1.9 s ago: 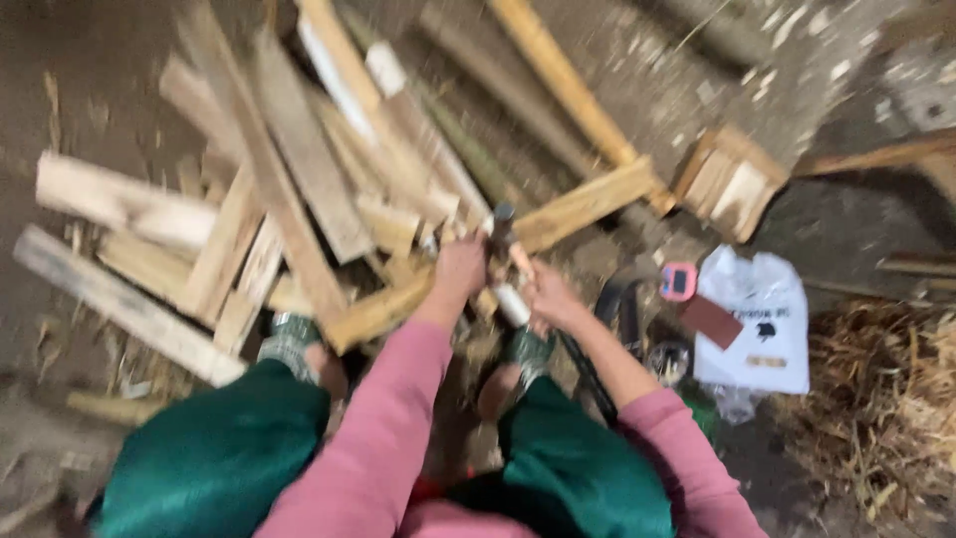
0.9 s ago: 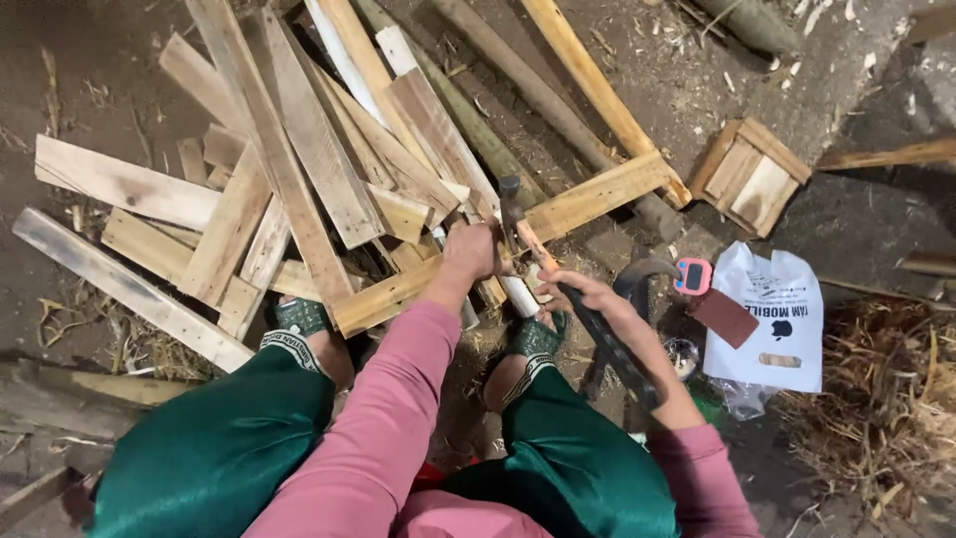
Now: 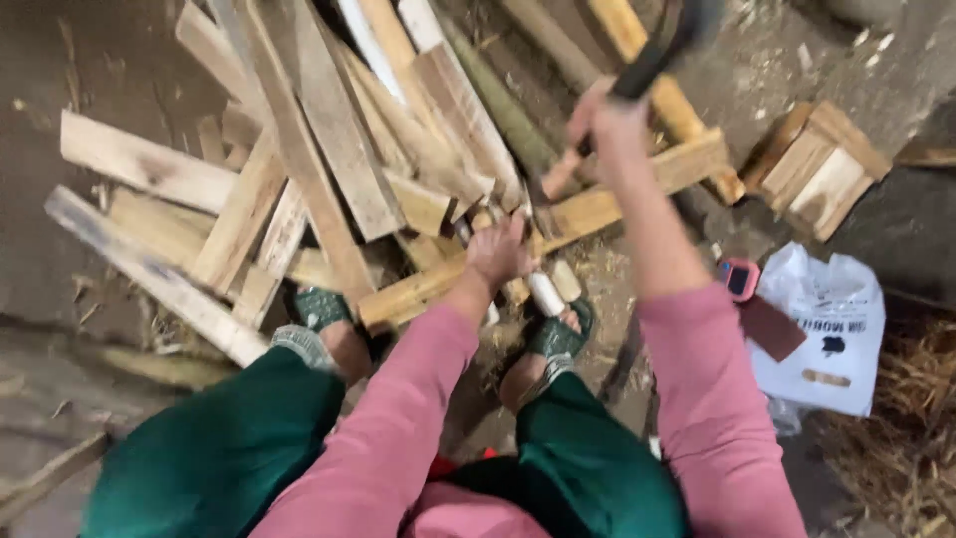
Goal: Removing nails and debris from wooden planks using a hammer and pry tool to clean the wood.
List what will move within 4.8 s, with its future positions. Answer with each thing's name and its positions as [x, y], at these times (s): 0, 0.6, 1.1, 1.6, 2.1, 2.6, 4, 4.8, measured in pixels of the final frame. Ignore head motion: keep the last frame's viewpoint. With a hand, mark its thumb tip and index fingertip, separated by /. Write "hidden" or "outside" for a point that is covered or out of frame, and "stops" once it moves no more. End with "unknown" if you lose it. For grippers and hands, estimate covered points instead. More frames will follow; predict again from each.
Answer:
claw hammer with black and orange handle: [600, 127] [630, 231] [569, 251] [587, 276] [641, 400] [674, 413] [618, 297] [627, 242]
long yellowish wooden plank: [541, 229] [536, 245] [536, 245] [536, 245] [536, 245] [574, 261] [466, 245] [462, 239]
left hand: [544, 250]/[520, 219] [620, 293]/[604, 285] [624, 280]/[621, 270] [648, 295]/[641, 293] [661, 383]/[667, 379] [570, 238]/[582, 217] [542, 256]/[546, 203] [558, 251]/[555, 202]
right hand: [576, 95]/[568, 128] [627, 242]/[644, 242] [605, 324]/[617, 297] [712, 364]/[711, 358] [633, 405]/[620, 350] [681, 363]/[692, 349] [617, 235]/[607, 223] [633, 226]/[604, 206]

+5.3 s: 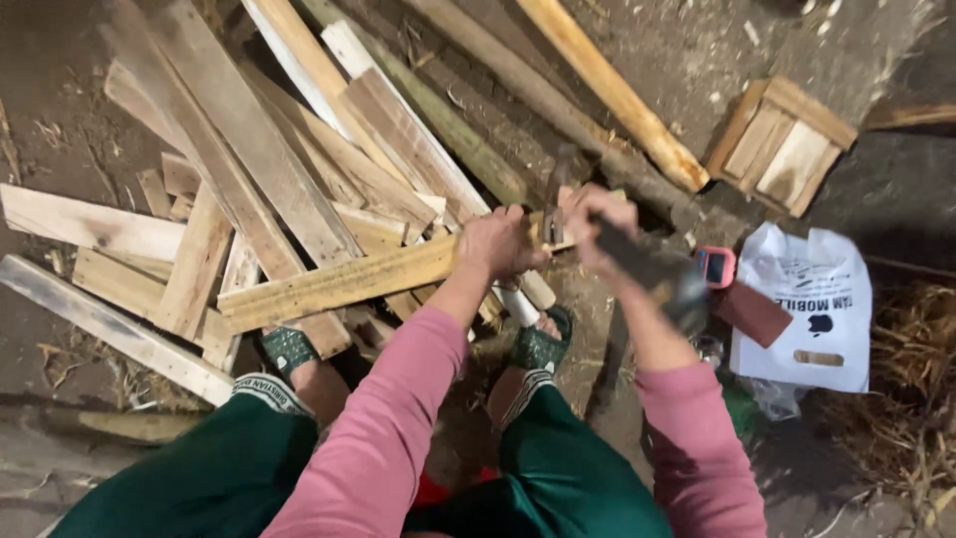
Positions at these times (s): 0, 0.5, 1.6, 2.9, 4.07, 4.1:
claw hammer with black and orange handle: [612, 242] [613, 105] [559, 291] [628, 383] [623, 434] [620, 431]
long yellowish wooden plank: [426, 263] [432, 263] [459, 306] [459, 306] [456, 332] [453, 331]
left hand: [546, 265]/[508, 229] [551, 269]/[513, 232] [623, 308]/[622, 313] [646, 347]/[654, 352] [559, 276]/[567, 248] [559, 276]/[566, 248]
right hand: [566, 208]/[562, 235] [584, 134]/[586, 140] [617, 328]/[613, 307] [622, 280]/[599, 261] [620, 388]/[621, 380] [613, 386]/[616, 379]

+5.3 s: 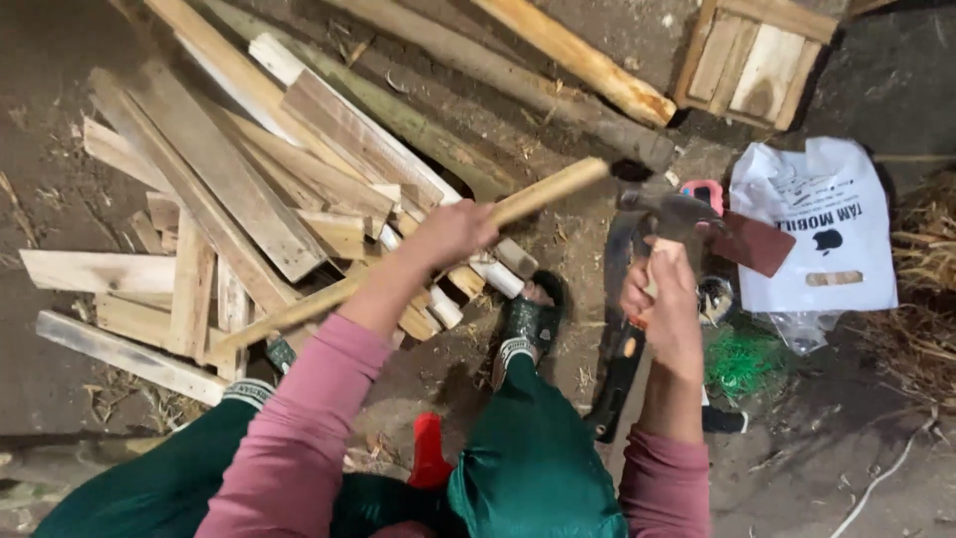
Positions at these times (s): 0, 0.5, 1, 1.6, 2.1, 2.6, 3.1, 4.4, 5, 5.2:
claw hammer with black and orange handle: [633, 326] [599, 295] [590, 274] [577, 272] [597, 286] [575, 276] [570, 274] [574, 259] [580, 264] [583, 262]
long yellowish wooden plank: [409, 257] [409, 243] [385, 254] [371, 266] [445, 234] [366, 277] [361, 278] [379, 280] [389, 271] [389, 273]
left hand: [499, 240]/[492, 203] [478, 211]/[459, 202] [489, 211]/[464, 210] [486, 212]/[467, 210] [500, 202]/[485, 195] [457, 226]/[445, 222] [461, 225]/[444, 222] [488, 235]/[481, 186] [494, 233]/[492, 190] [495, 229]/[491, 190]
right hand: [657, 249]/[644, 243] [589, 245]/[586, 226] [566, 243]/[570, 217] [550, 237]/[550, 230] [590, 249]/[608, 207] [552, 258]/[554, 246] [541, 244]/[540, 265] [565, 191]/[558, 189] [568, 200]/[565, 197] [569, 200]/[565, 196]

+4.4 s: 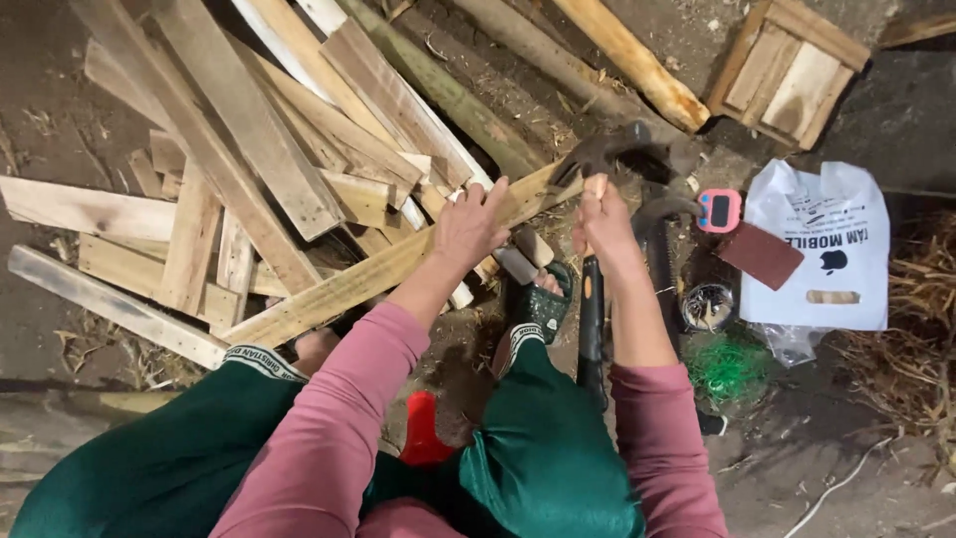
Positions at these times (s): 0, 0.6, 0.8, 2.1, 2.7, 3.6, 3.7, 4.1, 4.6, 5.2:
claw hammer with black and orange handle: [593, 260] [595, 265] [597, 264] [600, 250] [599, 240] [585, 272] [592, 279] [584, 296] [613, 304] [595, 268]
long yellowish wooden plank: [400, 262] [414, 254] [413, 255] [423, 239] [436, 249] [440, 251] [430, 261] [432, 256] [417, 260] [436, 227]
left hand: [502, 226]/[504, 176] [509, 225]/[513, 180] [509, 221]/[512, 181] [524, 223]/[510, 166] [517, 215]/[507, 172] [514, 239]/[507, 202] [514, 245]/[510, 208] [512, 253]/[504, 211] [501, 237]/[493, 211] [502, 217]/[479, 181]
right hand: [593, 191]/[585, 188] [591, 201]/[587, 197] [592, 200]/[587, 196] [606, 177]/[598, 170] [590, 170]/[583, 177] [558, 238]/[575, 210] [571, 249]/[582, 222] [572, 261]/[585, 236] [612, 229]/[614, 236] [583, 208]/[587, 192]

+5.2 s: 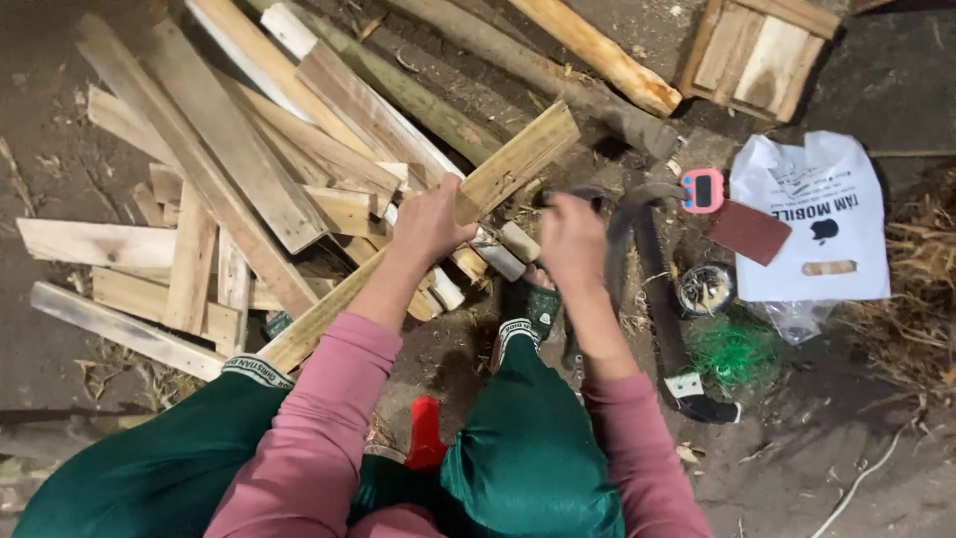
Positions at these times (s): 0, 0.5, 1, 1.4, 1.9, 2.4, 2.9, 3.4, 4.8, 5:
claw hammer with black and orange handle: [572, 269] [573, 257] [574, 271] [586, 278] [547, 258] [541, 247] [527, 210] [622, 57] [502, 257] [505, 252]
long yellowish wooden plank: [415, 242] [424, 241] [405, 256] [404, 257] [409, 260] [416, 254] [408, 256] [417, 253] [419, 274] [419, 274]
left hand: [478, 227]/[454, 194] [483, 227]/[458, 198] [469, 236]/[456, 186] [472, 234]/[459, 176] [470, 231]/[466, 180] [478, 234]/[476, 189] [503, 221]/[486, 175] [478, 201]/[482, 167] [496, 259]/[516, 245] [496, 257]/[516, 244]
right hand: [556, 212]/[559, 196] [506, 187]/[518, 194] [570, 250]/[577, 239] [573, 274]/[589, 258] [538, 213]/[526, 212] [538, 237]/[520, 211] [493, 204]/[503, 196] [606, 37]/[606, 26] [608, 238]/[600, 229] [602, 236]/[595, 234]

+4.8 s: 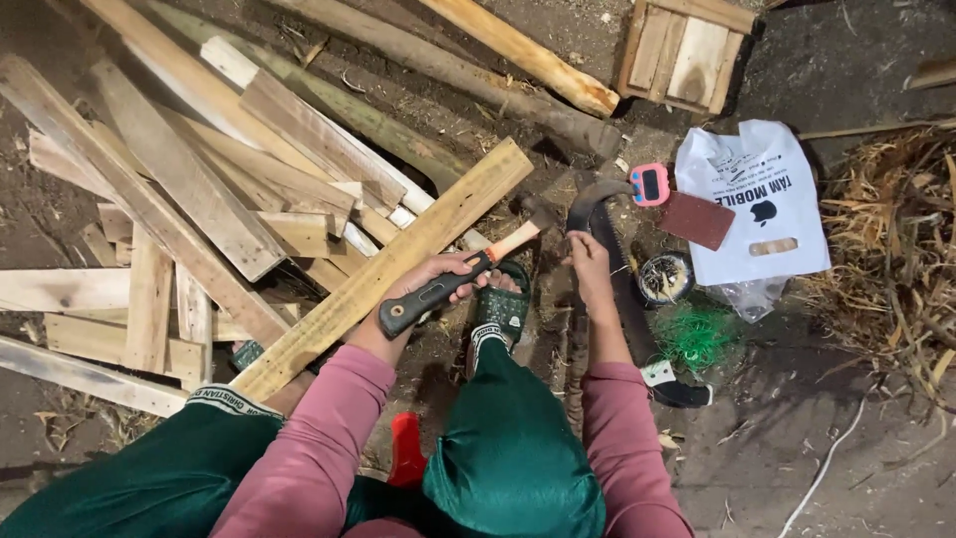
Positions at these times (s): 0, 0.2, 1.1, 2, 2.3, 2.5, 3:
claw hammer with black and orange handle: [475, 265] [478, 260] [470, 288] [365, 517] outside stops
left hand: [468, 266]/[488, 252] [468, 265]/[488, 251] [491, 294]/[495, 260] outside outside outside outside
right hand: [577, 239]/[569, 231] [570, 237]/[564, 235] [652, 256]/[662, 222] [280, 258]/[235, 256] [426, 90]/[424, 37] [368, 87]/[367, 74] outside

